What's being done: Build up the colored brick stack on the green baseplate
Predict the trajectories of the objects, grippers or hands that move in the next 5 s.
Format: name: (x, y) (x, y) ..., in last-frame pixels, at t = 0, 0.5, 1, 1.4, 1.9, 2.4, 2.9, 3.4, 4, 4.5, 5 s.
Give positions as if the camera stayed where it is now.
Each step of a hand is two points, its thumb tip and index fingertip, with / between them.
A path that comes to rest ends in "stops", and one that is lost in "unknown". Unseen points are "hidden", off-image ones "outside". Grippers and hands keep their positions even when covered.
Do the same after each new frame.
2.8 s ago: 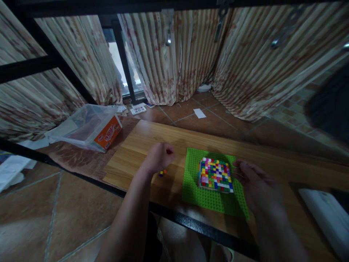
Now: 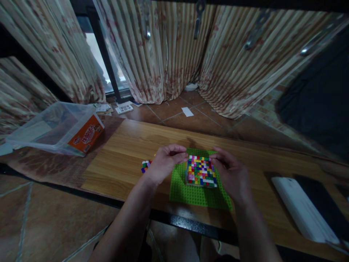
small white brick: hidden hidden (191, 156) (195, 163) (222, 155) (212, 160) (211, 160) (211, 159) hidden hidden hidden
small yellow brick: (155, 155) (155, 155) (155, 155) (155, 155) hidden hidden hidden hidden (191, 157) (195, 160) (189, 158)
left hand: (190, 155)/(187, 152) (190, 158)/(189, 154) (195, 159)/(193, 151) (200, 166)/(199, 150) (179, 153)/(181, 148) (158, 154)/(161, 154) (154, 155)/(159, 156) (153, 157)/(158, 156) (193, 157)/(192, 157) (198, 159)/(196, 161) (184, 161)/(188, 162)
right hand: (213, 158)/(212, 148) (210, 158)/(211, 149) (216, 158)/(214, 151) (199, 164)/(191, 159) (223, 156)/(221, 155) (215, 159)/(211, 160) (211, 160)/(210, 159) (211, 162)/(209, 160) (208, 161)/(207, 157) (197, 163)/(193, 160) (195, 160)/(190, 159)

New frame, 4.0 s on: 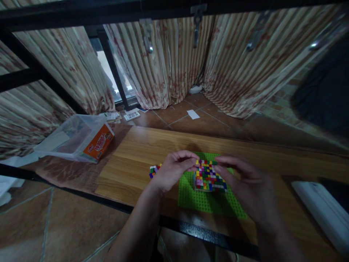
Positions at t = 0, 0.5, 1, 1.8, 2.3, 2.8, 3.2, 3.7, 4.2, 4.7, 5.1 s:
small yellow brick: (161, 165) (161, 165) (161, 165) (161, 165) (161, 165) (161, 165) (161, 165) (167, 162) (174, 158) (201, 164) (206, 162)
left hand: (200, 161)/(199, 161) (205, 163)/(203, 165) (191, 165)/(196, 167) (193, 166)/(201, 169) (192, 165)/(199, 171) (193, 168)/(196, 171) (187, 170)/(192, 171) (159, 166)/(162, 165) (172, 161)/(176, 158) (202, 167)/(201, 153) (190, 162)/(193, 155)
right hand: (216, 166)/(214, 161) (204, 167)/(200, 164) (202, 164)/(197, 164) (200, 164)/(200, 163) (202, 166)/(199, 163) (204, 169)/(197, 165) (212, 169)/(199, 163) (214, 165)/(208, 164) (216, 163)/(210, 160) (204, 165)/(199, 163) (209, 163)/(205, 163)

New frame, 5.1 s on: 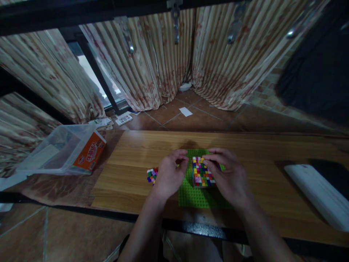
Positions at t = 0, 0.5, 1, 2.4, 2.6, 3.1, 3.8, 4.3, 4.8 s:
small magenta brick: hidden hidden hidden hidden hidden hidden hidden (185, 160) (196, 158)
left hand: (187, 161)/(189, 154) (189, 163)/(193, 157) (189, 164)/(193, 155) (154, 180)/(154, 171) (155, 182)/(156, 172) (159, 172)/(163, 171) (163, 167)/(166, 168) (184, 163)/(187, 163) (195, 163)/(194, 157)
right hand: (205, 159)/(202, 160) (200, 159)/(197, 159) (199, 159)/(198, 157) (214, 152)/(212, 153) (214, 152)/(214, 152) (210, 154)/(210, 153) (209, 154)/(207, 155) (198, 160)/(195, 157) (198, 161)/(195, 160)

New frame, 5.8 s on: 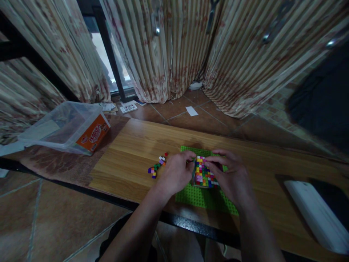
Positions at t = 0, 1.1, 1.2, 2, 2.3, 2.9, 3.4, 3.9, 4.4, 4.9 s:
small red brick: (166, 154) (166, 154) (166, 154) (166, 154) (166, 154) (166, 154) (179, 155) (198, 158) (206, 164) (223, 157)
left hand: (191, 164)/(198, 159) (194, 162)/(198, 155) (196, 162)/(199, 154) (200, 159)/(201, 151) (183, 153)/(187, 148) (159, 158)/(166, 157) (163, 155)/(166, 156) (198, 160)/(198, 160) (210, 166)/(205, 163) (196, 154)/(199, 151)
right hand: (207, 161)/(205, 161) (210, 160)/(208, 154) (210, 161)/(206, 156) (212, 161)/(208, 160) (214, 161)/(211, 161) (207, 161)/(207, 159) (205, 161)/(205, 158) (217, 161)/(214, 158) (205, 169)/(202, 164) (222, 160)/(220, 158)

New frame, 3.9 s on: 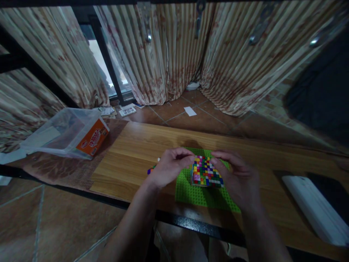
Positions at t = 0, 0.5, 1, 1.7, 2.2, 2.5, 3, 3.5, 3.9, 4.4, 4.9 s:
small red brick: (195, 157) (202, 163) (219, 156) (206, 158) (206, 159) hidden hidden hidden hidden hidden hidden
small orange brick: hidden hidden hidden (163, 165) (163, 165) (163, 165) (163, 165) (163, 167) (165, 163) (220, 157) (211, 161)
left hand: (195, 159)/(195, 160) (206, 165)/(202, 162) (194, 153)/(196, 150) (203, 159)/(208, 157) (202, 159)/(208, 157) (200, 152)/(201, 150) (153, 133)/(155, 131) (141, 134)/(143, 132) (153, 141)/(155, 141) (158, 156)/(160, 159) (158, 163)/(162, 159)
right hand: (213, 159)/(210, 157) (202, 168)/(198, 163) (218, 159)/(217, 157) (206, 160)/(206, 157) (204, 161)/(206, 157) (215, 155)/(214, 153) (198, 166)/(195, 162) (165, 169)/(162, 168) (165, 164)/(163, 166) (219, 159)/(218, 159) (212, 161)/(209, 161)

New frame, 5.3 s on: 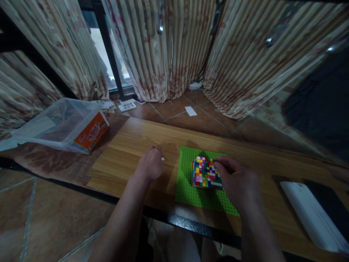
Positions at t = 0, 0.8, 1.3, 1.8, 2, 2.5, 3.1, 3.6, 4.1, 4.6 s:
small lavender brick: hidden hidden hidden (187, 161) (191, 164) (194, 166) (217, 166) (216, 166) hidden hidden
left hand: (158, 161)/(164, 158) (159, 161)/(163, 159) (166, 159)/(170, 155) (190, 164)/(192, 155) (193, 167)/(195, 156) (195, 165)/(197, 158) (180, 156)/(181, 157) (176, 155)/(178, 154) (152, 154)/(156, 156) (161, 158)/(165, 159)
right hand: (217, 162)/(214, 161) (212, 157)/(210, 159) (214, 157)/(211, 158) (203, 163)/(199, 159) (194, 168)/(190, 162) (197, 168)/(192, 165) (216, 166)/(217, 163) (214, 164)/(216, 158) stops

